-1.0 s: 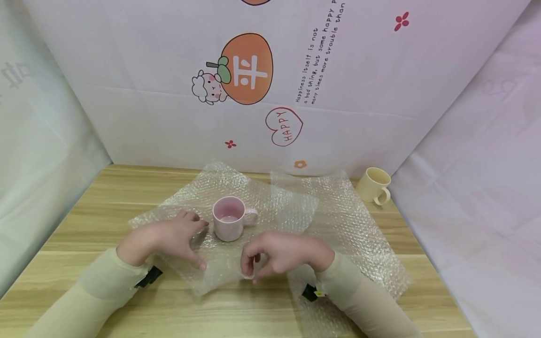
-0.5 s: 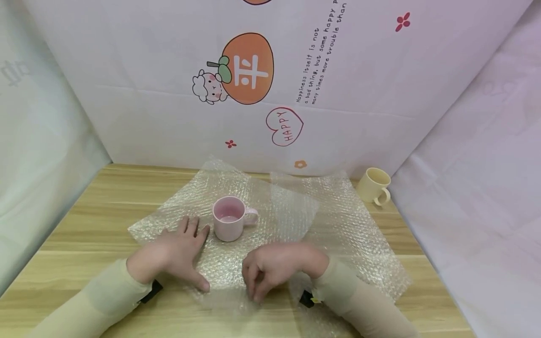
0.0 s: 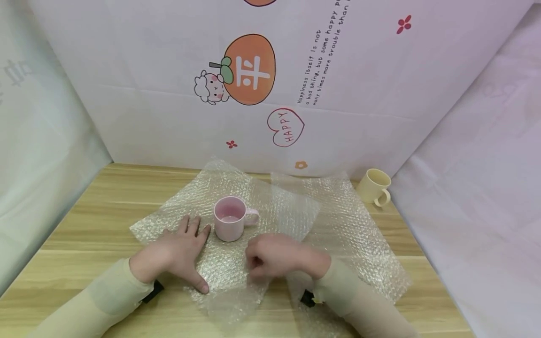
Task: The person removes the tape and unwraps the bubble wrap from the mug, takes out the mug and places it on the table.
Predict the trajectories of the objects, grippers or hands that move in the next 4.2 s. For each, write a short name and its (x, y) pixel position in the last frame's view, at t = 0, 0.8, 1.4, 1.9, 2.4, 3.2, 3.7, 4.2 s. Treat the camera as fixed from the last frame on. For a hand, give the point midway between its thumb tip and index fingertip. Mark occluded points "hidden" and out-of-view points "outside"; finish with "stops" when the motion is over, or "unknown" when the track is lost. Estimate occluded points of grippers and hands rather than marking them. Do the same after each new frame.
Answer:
pink mug: (230, 219) (230, 220) (234, 220) (239, 211) (265, 192) (339, 180) (388, 201) (407, 229)
right hand: (258, 274) (254, 217) (257, 225) (263, 217) (287, 198) (360, 190) (408, 212) (427, 242)

